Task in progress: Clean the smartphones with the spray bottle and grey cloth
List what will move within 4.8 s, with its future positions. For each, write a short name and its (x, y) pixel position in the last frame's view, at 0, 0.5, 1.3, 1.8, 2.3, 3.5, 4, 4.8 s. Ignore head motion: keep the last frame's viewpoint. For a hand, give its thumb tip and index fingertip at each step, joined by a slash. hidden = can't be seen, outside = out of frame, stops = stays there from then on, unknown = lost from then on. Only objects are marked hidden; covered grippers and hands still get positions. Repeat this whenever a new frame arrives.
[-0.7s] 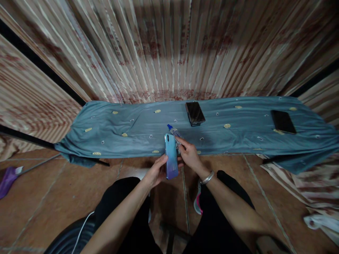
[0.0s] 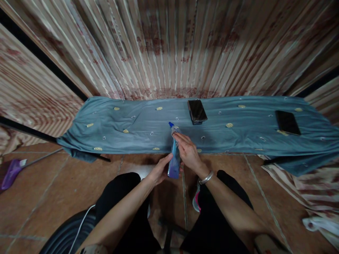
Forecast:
blue-purple gradient smartphone: (174, 158) (171, 156) (169, 152) (173, 155) (173, 156) (171, 153) (173, 154) (167, 145)
grey cloth: (175, 133) (171, 139) (171, 141) (177, 134) (177, 134) (175, 137) (176, 133) (167, 153)
left hand: (173, 153)/(181, 159) (171, 152)/(177, 158) (166, 148)/(173, 149) (170, 151)/(179, 157) (170, 152)/(179, 158) (169, 150)/(178, 154) (171, 152)/(179, 157) (164, 143)/(171, 146)
right hand: (180, 143)/(171, 134) (177, 149)/(167, 141) (175, 151)/(165, 141) (181, 143)/(172, 137) (181, 143)/(172, 137) (179, 147)/(169, 141) (181, 144)/(172, 137) (172, 155)/(162, 145)

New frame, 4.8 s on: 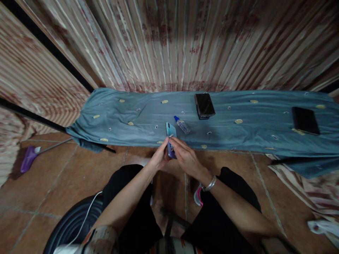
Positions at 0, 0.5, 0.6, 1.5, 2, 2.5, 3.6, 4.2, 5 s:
blue-purple gradient smartphone: (171, 139) (166, 136) (166, 135) (173, 135) (177, 135) (186, 148) (186, 151) (184, 145) (177, 137)
grey cloth: (171, 146) (167, 144) (169, 142) (180, 147) (184, 131) (189, 134) (188, 133) (194, 130) (187, 138)
left hand: (169, 137)/(175, 140) (162, 133)/(176, 138) (161, 133)/(174, 136) unknown
right hand: (176, 149)/(167, 138) (174, 154)/(164, 145) (175, 154)/(165, 144) (174, 149)/(172, 138) (183, 143)/(177, 134) (193, 133)/(187, 126) (192, 133)/(184, 126) (193, 129)/(191, 129) (183, 136)/(185, 140)

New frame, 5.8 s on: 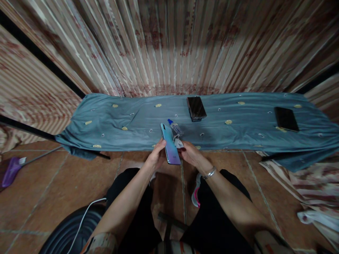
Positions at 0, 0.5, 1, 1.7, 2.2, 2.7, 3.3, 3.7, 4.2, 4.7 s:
blue-purple gradient smartphone: (170, 144) (162, 138) (158, 137) (164, 134) (181, 127) (195, 112) (196, 105) stops
grey cloth: (179, 143) (174, 150) (169, 156) (171, 152) (193, 137) (204, 123) (203, 115) (202, 115) stops
left hand: (167, 141)/(171, 138) (159, 133)/(151, 127) (156, 132)/(152, 129) (171, 135)/(152, 127) (181, 130)/(169, 119) (195, 129)/(191, 123) (195, 118)/(190, 115) (197, 119)/(193, 114) (193, 117)/(192, 112) (193, 117)/(192, 111)
right hand: (175, 141)/(175, 145) (170, 149)/(166, 154) (173, 154)/(166, 147) (175, 150)/(170, 143) (192, 135)/(190, 134) (205, 122)/(204, 122) (206, 113)/(203, 114) (206, 114)/(204, 110) (206, 113)/(203, 110) (204, 111)/(202, 110)

